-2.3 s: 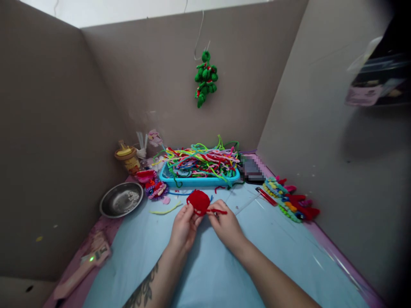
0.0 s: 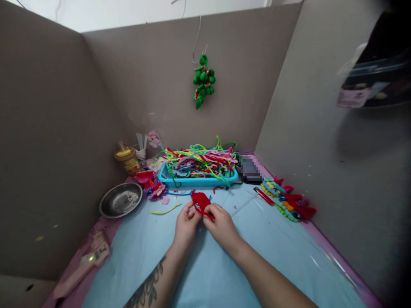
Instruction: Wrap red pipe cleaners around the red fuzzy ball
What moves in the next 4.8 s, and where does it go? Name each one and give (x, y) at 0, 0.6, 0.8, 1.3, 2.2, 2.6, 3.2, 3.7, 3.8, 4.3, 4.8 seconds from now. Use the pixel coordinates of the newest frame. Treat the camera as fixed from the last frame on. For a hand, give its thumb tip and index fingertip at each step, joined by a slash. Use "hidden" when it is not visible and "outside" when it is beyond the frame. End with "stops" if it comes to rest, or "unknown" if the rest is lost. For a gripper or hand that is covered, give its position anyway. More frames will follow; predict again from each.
red fuzzy ball: (201, 202) (199, 201) (200, 203) (207, 211) (200, 204) (197, 204) (197, 202) (198, 202) (199, 201) (198, 201) (206, 207)
red pipe cleaner: (209, 216) (207, 216) (208, 217) (220, 208) (206, 222) (214, 210) (207, 229) (206, 232) (205, 227) (204, 218) (206, 230)
left hand: (203, 210)/(197, 199) (201, 209)/(198, 200) (200, 212)/(197, 199) (207, 218)/(205, 204) (195, 205)/(200, 204) (191, 203)/(194, 201) (203, 212)/(196, 213) (205, 213)/(197, 210) (202, 212)/(195, 209) (200, 210)/(195, 203) (199, 211)/(197, 204)
right hand: (208, 217)/(206, 219) (207, 217)/(201, 214) (204, 221)/(200, 208) (223, 202)/(220, 201) (209, 222)/(206, 224) (216, 209)/(212, 209) (207, 211)/(207, 212) (208, 212)/(206, 216) (207, 212)/(205, 216) (209, 209)/(210, 206) (210, 207)/(211, 195)

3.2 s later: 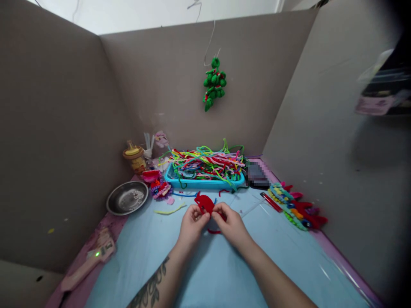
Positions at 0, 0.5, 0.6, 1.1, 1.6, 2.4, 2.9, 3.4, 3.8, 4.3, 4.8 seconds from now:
red fuzzy ball: (204, 204) (205, 204) (206, 202) (205, 203) (213, 209) (217, 209) (205, 206) (206, 209) (207, 208) (205, 207) (201, 205)
red pipe cleaner: (214, 231) (212, 234) (212, 229) (211, 220) (213, 233) (219, 239) (210, 234) (211, 237) (212, 237) (208, 236) (209, 228)
left hand: (210, 214)/(202, 214) (212, 215)/(204, 212) (209, 213)/(202, 210) (207, 212)/(202, 205) (206, 212)/(204, 205) (207, 213)/(213, 207) (202, 211)/(203, 208) (203, 213)/(206, 209) (206, 213)/(207, 207) (207, 210)/(206, 208) (205, 210)/(199, 207)
right hand: (214, 213)/(213, 214) (214, 214)/(212, 218) (214, 214)/(211, 218) (216, 211)/(217, 208) (218, 210)/(219, 197) (225, 205)/(220, 197) (221, 207)/(222, 202) (215, 216)/(213, 201) (215, 215)/(210, 201) (214, 215)/(206, 198) (214, 213)/(212, 210)

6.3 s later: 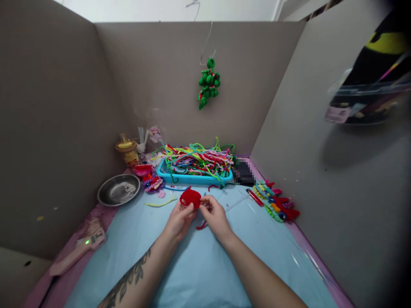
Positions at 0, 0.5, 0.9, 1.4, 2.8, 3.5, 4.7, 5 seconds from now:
red pipe cleaner: (202, 226) (201, 226) (198, 222) (194, 208) (199, 203) (198, 207) (198, 207) (195, 207)
left hand: (194, 204)/(193, 196) (198, 207)/(195, 197) (194, 203)/(189, 197) (188, 199)/(182, 195) (187, 200)/(180, 195) (192, 203)/(185, 197) (192, 203)/(188, 201) (194, 205)/(190, 202)
right hand: (201, 206)/(200, 202) (201, 208)/(199, 203) (201, 210)/(198, 204) (197, 214)/(194, 215) (201, 204)/(201, 204) (198, 207)/(197, 209) (197, 209)/(195, 209) (198, 208)/(196, 212)

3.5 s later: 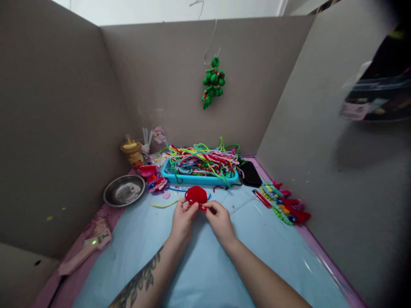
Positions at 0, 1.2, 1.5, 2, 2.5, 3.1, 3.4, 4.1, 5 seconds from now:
red fuzzy ball: (196, 197) (197, 197) (198, 197) (199, 198) (204, 199) (206, 204) (203, 203) (203, 207) (202, 208)
red pipe cleaner: (204, 208) (204, 208) (200, 208) (200, 209) (202, 207) (216, 200) (211, 199) (214, 209) (205, 208)
left hand: (198, 204)/(190, 198) (197, 204)/(194, 202) (199, 206)/(195, 203) (199, 205)/(195, 203) (204, 210)/(197, 203) (208, 211)/(201, 204) (204, 208)/(202, 205) (202, 207)/(198, 203) (203, 210)/(197, 204)
right hand: (204, 208)/(202, 210) (202, 210)/(200, 210) (203, 209)/(202, 213) (204, 212)/(201, 215) (206, 208)/(202, 206) (221, 198)/(218, 198) (216, 199)/(214, 202) (217, 197)/(216, 201) (209, 208)/(201, 208)

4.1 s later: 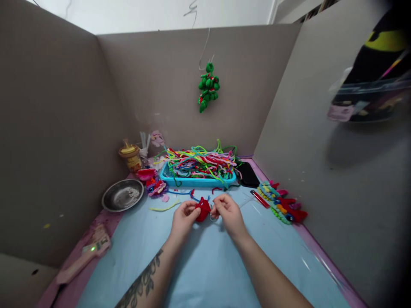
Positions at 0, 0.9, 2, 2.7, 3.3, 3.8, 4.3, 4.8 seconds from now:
red fuzzy ball: (202, 210) (201, 210) (200, 207) (195, 197) (193, 200) stops
red pipe cleaner: (213, 211) (204, 210) (203, 209) (198, 214) (203, 210) stops
left hand: (200, 209)/(197, 205) (202, 213)/(196, 206) (198, 209)/(195, 205) (196, 209)/(198, 197) (189, 199)/(192, 196) (195, 204)/(192, 196) stops
right hand: (215, 199)/(215, 203) (208, 210)/(200, 210) (206, 210)/(205, 212) (201, 218)/(196, 220) (206, 211)/(205, 221) (206, 210)/(206, 220) (203, 211)/(202, 213) (207, 208)/(207, 212)

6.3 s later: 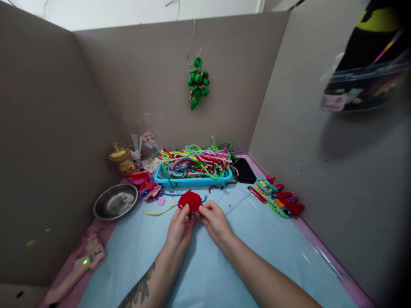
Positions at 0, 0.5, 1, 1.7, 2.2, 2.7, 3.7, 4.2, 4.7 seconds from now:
left hand: (188, 204)/(189, 201) (185, 203)/(187, 201) (182, 202)/(188, 201) (185, 203)/(191, 202) (184, 204)/(189, 201) (183, 204)/(187, 201) (196, 211)/(191, 200) (194, 208)/(193, 202) (193, 208)/(191, 202)
right hand: (200, 206)/(206, 211) (199, 209)/(200, 210) (202, 211)/(197, 212) (203, 209)/(200, 210) (201, 209)/(198, 210) (199, 210)/(197, 211) (199, 208)/(200, 210) (204, 212)/(204, 216) (202, 209)/(202, 213)

